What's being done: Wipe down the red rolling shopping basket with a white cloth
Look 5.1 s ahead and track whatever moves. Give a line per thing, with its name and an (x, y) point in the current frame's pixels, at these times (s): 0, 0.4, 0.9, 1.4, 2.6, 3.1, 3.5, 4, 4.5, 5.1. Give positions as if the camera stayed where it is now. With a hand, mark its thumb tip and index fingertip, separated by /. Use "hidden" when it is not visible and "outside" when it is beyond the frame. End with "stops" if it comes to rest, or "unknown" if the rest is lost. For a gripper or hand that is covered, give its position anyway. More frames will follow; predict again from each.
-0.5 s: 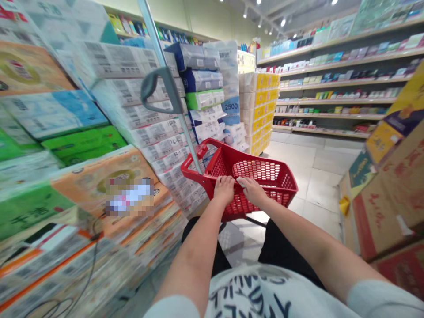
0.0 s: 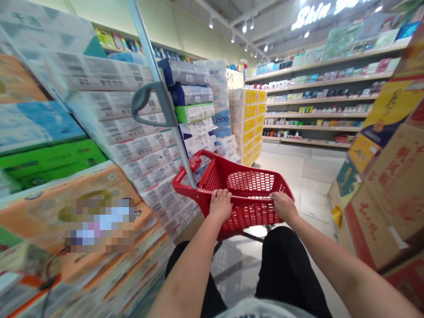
red rolling shopping basket: (237, 194) (242, 188) (244, 183) (236, 183) (232, 188) (231, 188) (231, 187) (232, 190) (232, 188) (236, 189)
white cloth: (274, 201) (277, 200) (274, 197) (256, 201) hidden hidden hidden (251, 206) (250, 209) (247, 210)
left hand: (232, 204)/(231, 194) (238, 194)/(235, 188) (234, 187)/(232, 176) (221, 188)/(219, 179) (221, 201)/(226, 190) (221, 201)/(225, 191) (237, 198)/(237, 188) (251, 207)/(247, 198) (248, 209)/(246, 202) (246, 208)/(244, 201)
right hand: (276, 199)/(271, 198) (280, 199)/(275, 196) (276, 196)/(272, 192) (259, 205)/(255, 197) (246, 210)/(236, 197) (247, 210)/(237, 199) (238, 210)/(239, 188) (259, 216)/(262, 214) (258, 215)/(263, 218) (255, 220)/(258, 223)

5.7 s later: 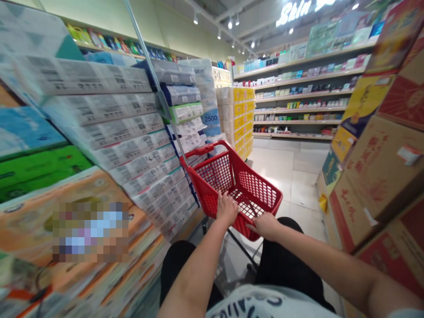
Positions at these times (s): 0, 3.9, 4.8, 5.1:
red rolling shopping basket: (229, 187) (243, 175) (233, 184) (232, 183)
white cloth: hidden (216, 184) (199, 196) (208, 206)
left hand: (235, 204)/(233, 201) (215, 189)/(215, 187) (196, 202)/(196, 194) (205, 211)/(207, 201)
right hand: (247, 225)/(255, 225) (227, 207)/(228, 200) (226, 225)/(226, 220) (232, 219)/(227, 214)

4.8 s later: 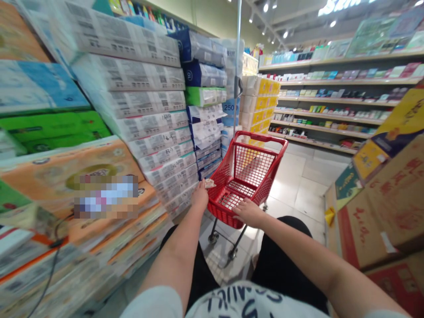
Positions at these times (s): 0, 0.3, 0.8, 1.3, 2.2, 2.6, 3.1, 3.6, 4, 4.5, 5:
red rolling shopping basket: (245, 178) (245, 177) (249, 175) (252, 174) (251, 172) (252, 174) (251, 173) (250, 175) (251, 174) (251, 172) (253, 170)
white cloth: (209, 184) (216, 195) (240, 207) (235, 198) (231, 199) (230, 198) (235, 199) (247, 207) stops
left hand: (205, 189)/(206, 181) (213, 199)/(216, 190) (234, 212)/(238, 199) (231, 200)/(233, 195) (226, 201)/(228, 191) (226, 202)/(229, 190) (231, 200)/(233, 195) (241, 206)/(241, 198) (244, 207)/(243, 199) (243, 204)/(246, 198) (239, 202)/(243, 196)
right hand: (233, 217)/(233, 212) (239, 212)/(235, 207) (242, 207)/(238, 204) (246, 205)/(243, 202) (247, 203)/(249, 205) (250, 204)/(252, 206) (250, 205)/(252, 209) (247, 207)/(248, 208) (251, 207)/(247, 205) (252, 203)/(248, 201) (254, 208)/(250, 195)

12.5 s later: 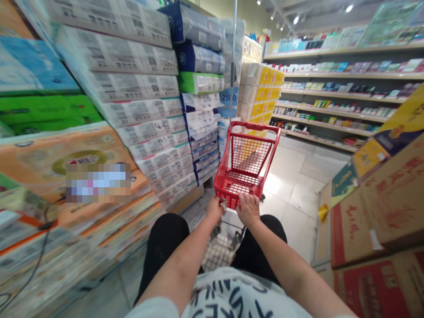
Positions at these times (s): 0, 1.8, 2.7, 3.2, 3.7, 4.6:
white cloth: (222, 205) (223, 210) (221, 202) (223, 211) (225, 211) (228, 212)
left hand: (220, 204)/(223, 200) (225, 192)/(221, 193) (225, 192)/(221, 194) (224, 192)/(221, 194) (223, 192)/(221, 194) (220, 191)/(219, 193)
right hand: (239, 204)/(238, 193) (226, 213)/(224, 214) (220, 210)/(219, 213) (222, 213)/(222, 216) unknown

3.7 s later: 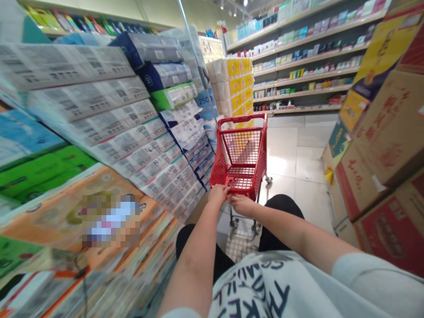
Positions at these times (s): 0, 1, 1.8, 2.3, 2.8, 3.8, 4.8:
white cloth: (237, 205) (240, 204) (240, 202) (236, 200) (244, 202) (241, 206) (239, 197)
left hand: (229, 188)/(228, 191) (226, 188)/(226, 191) (220, 188)/(218, 192) (219, 189)/(218, 193) (234, 187)/(235, 189) (228, 190)/(230, 194) (228, 189)/(229, 193)

